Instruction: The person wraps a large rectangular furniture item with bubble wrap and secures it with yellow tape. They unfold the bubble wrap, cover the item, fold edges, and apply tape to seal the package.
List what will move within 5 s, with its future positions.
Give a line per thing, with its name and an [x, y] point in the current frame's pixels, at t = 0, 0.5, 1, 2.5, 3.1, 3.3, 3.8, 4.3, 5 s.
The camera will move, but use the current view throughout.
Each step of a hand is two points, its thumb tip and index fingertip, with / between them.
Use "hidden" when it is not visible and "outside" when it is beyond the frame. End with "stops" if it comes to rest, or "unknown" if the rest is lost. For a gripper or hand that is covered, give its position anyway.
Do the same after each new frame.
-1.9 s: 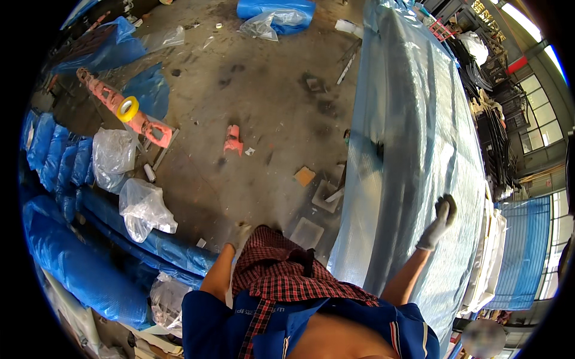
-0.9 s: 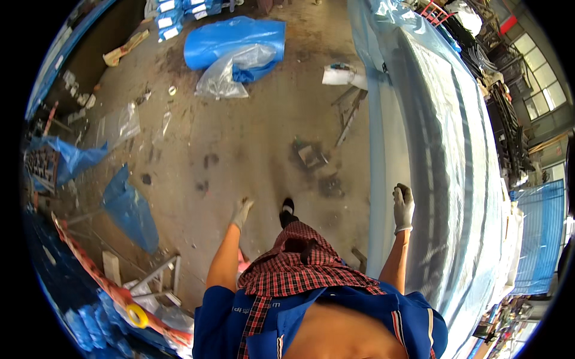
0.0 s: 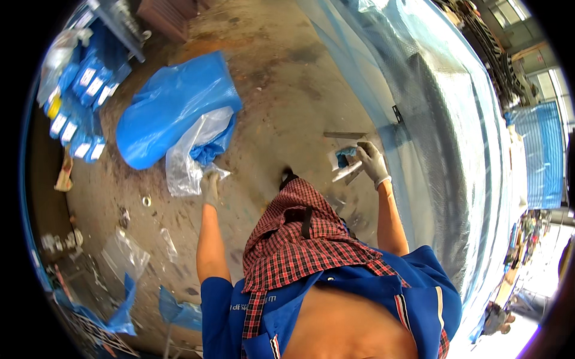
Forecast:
large translucent blue bubble wrap sheet: [445, 144] [445, 144] [445, 144] outside outside outside outside outside [376, 2]
left hand: [215, 176]/[216, 174] [216, 136]/[216, 139] [213, 39]/[214, 43] outside outside outside outside outside outside
right hand: [357, 147]/[357, 144] [318, 45]/[319, 47] outside outside outside outside outside outside outside

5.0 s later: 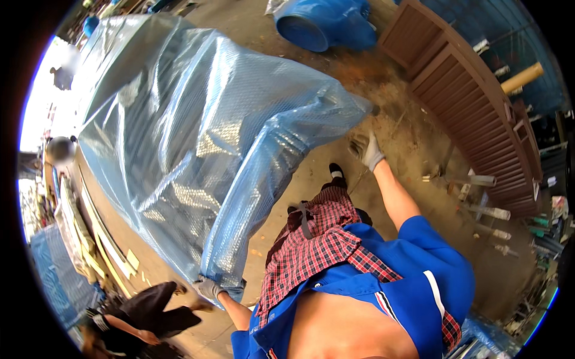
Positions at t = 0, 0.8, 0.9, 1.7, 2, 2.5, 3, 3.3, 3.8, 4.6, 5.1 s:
large translucent blue bubble wrap sheet: [193, 130] [217, 116] [217, 112] [182, 149] [166, 164] [152, 225] [143, 246] [145, 247] [131, 215] [120, 157] [142, 140]
left hand: [197, 273]/[196, 278] [206, 260]/[214, 262] [205, 256]/[212, 259] [204, 236]/[207, 243] [202, 233]/[208, 239] [227, 290]/[226, 282] [245, 280]/[245, 274] [247, 299]/[244, 294] [190, 286]/[187, 289] [151, 218]/[137, 217] [175, 195]/[159, 190]
right hand: [367, 127]/[355, 132] [371, 84]/[369, 89] [366, 81]/[364, 86] [251, 93]/[243, 89] [233, 213]/[218, 210] [185, 231]/[182, 232] [200, 277]/[193, 278] [182, 267]/[180, 266] [165, 222]/[151, 216] [122, 170]/[122, 166] [216, 128]/[219, 110]

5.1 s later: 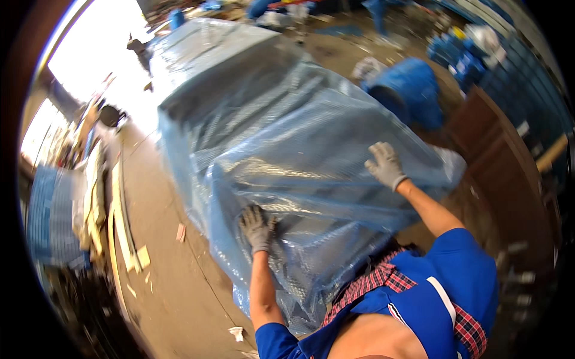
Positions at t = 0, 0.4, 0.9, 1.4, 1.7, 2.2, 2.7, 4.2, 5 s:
large translucent blue bubble wrap sheet: [287, 144] [336, 147] [385, 115] [379, 104] [369, 86] [370, 87] [363, 108] [269, 51] [262, 9]
left hand: [274, 218]/[255, 205] [300, 190]/[277, 181] [408, 148]/[390, 139] [363, 136]/[360, 136] [378, 114]/[369, 113] [371, 116]/[364, 114] [378, 119]/[367, 112] [321, 84]/[305, 86] [283, 14]/[264, 16]
right hand: [367, 164]/[373, 149] [437, 170]/[448, 156] [426, 143]/[427, 140] [425, 148]/[419, 145] [423, 181]/[419, 185] [450, 183]/[443, 189] [449, 191]/[442, 197] [302, 44]/[301, 52] [267, 6]/[264, 10]

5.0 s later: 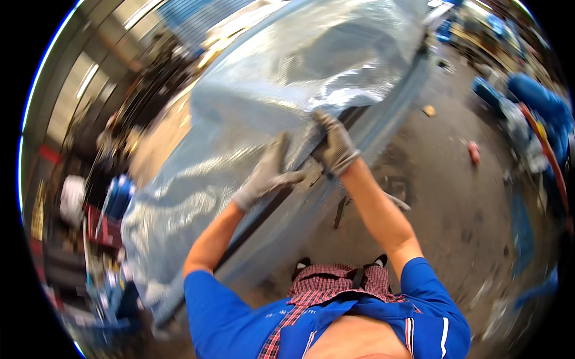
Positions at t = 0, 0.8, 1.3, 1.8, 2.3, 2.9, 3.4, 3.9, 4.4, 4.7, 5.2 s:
large translucent blue bubble wrap sheet: [274, 117] [232, 140] [233, 185] [210, 191] [204, 213] [169, 269] [185, 268] [206, 213] [218, 210] [252, 177] [318, 79]
left hand: [304, 174]/[283, 132] [202, 255]/[201, 247] [201, 294]/[202, 288] [275, 259]/[274, 257] [179, 328]/[183, 326] [161, 331]/[166, 329] [196, 345]/[197, 343] [181, 332]/[178, 332] [240, 249]/[227, 231] [278, 201]/[262, 180] [322, 130]/[305, 113]
right hand: [316, 113]/[308, 115] [326, 39]/[312, 38] [343, 97]/[328, 82] [280, 233]/[281, 236] [290, 221]/[288, 222] [279, 223]/[279, 226] [295, 243]/[296, 232] [294, 246]/[293, 240] [270, 268]/[270, 268] [311, 283]/[311, 283] [419, 251]/[415, 253]

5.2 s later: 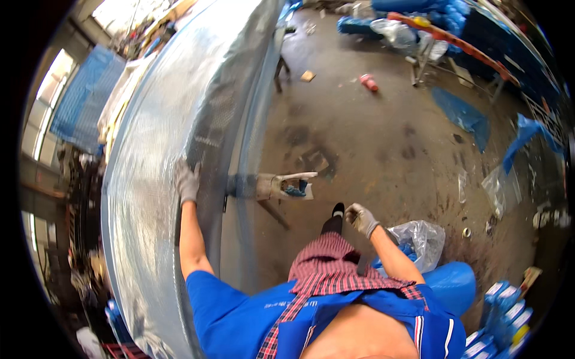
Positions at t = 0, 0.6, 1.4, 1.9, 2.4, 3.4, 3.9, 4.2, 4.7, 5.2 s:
large translucent blue bubble wrap sheet: [180, 153] [180, 153] [180, 153] [180, 153] [180, 153] [180, 153] outside outside outside outside
left hand: [199, 165]/[180, 160] [227, 74]/[208, 73] [228, 59]/[213, 61] [267, 6]/[257, 3] outside outside outside stops
right hand: [354, 205]/[351, 208] [402, 147]/[400, 150] [335, 50]/[335, 52] [347, 36]/[346, 36] [342, 14]/[342, 14] outside outside outside outside outside/[280, 1]

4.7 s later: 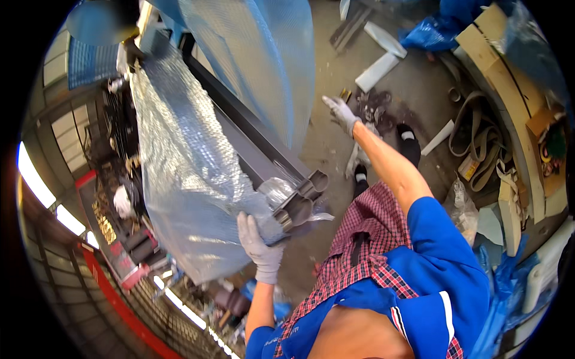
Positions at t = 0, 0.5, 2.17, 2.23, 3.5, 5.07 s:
large translucent blue bubble wrap sheet: [202, 144] [214, 142] [271, 125] [275, 127] [200, 237] [218, 329]
left hand: [282, 234]/[250, 216] [264, 237]/[248, 222] [277, 238]/[251, 226] [280, 235]/[250, 222] [212, 249]/[227, 216] [258, 320]/[241, 295]
right hand: [324, 98]/[331, 98] [322, 79]/[339, 74] [423, 119]/[416, 105] [433, 122]/[427, 110] [311, 254]/[304, 249] [270, 351]/[266, 345]

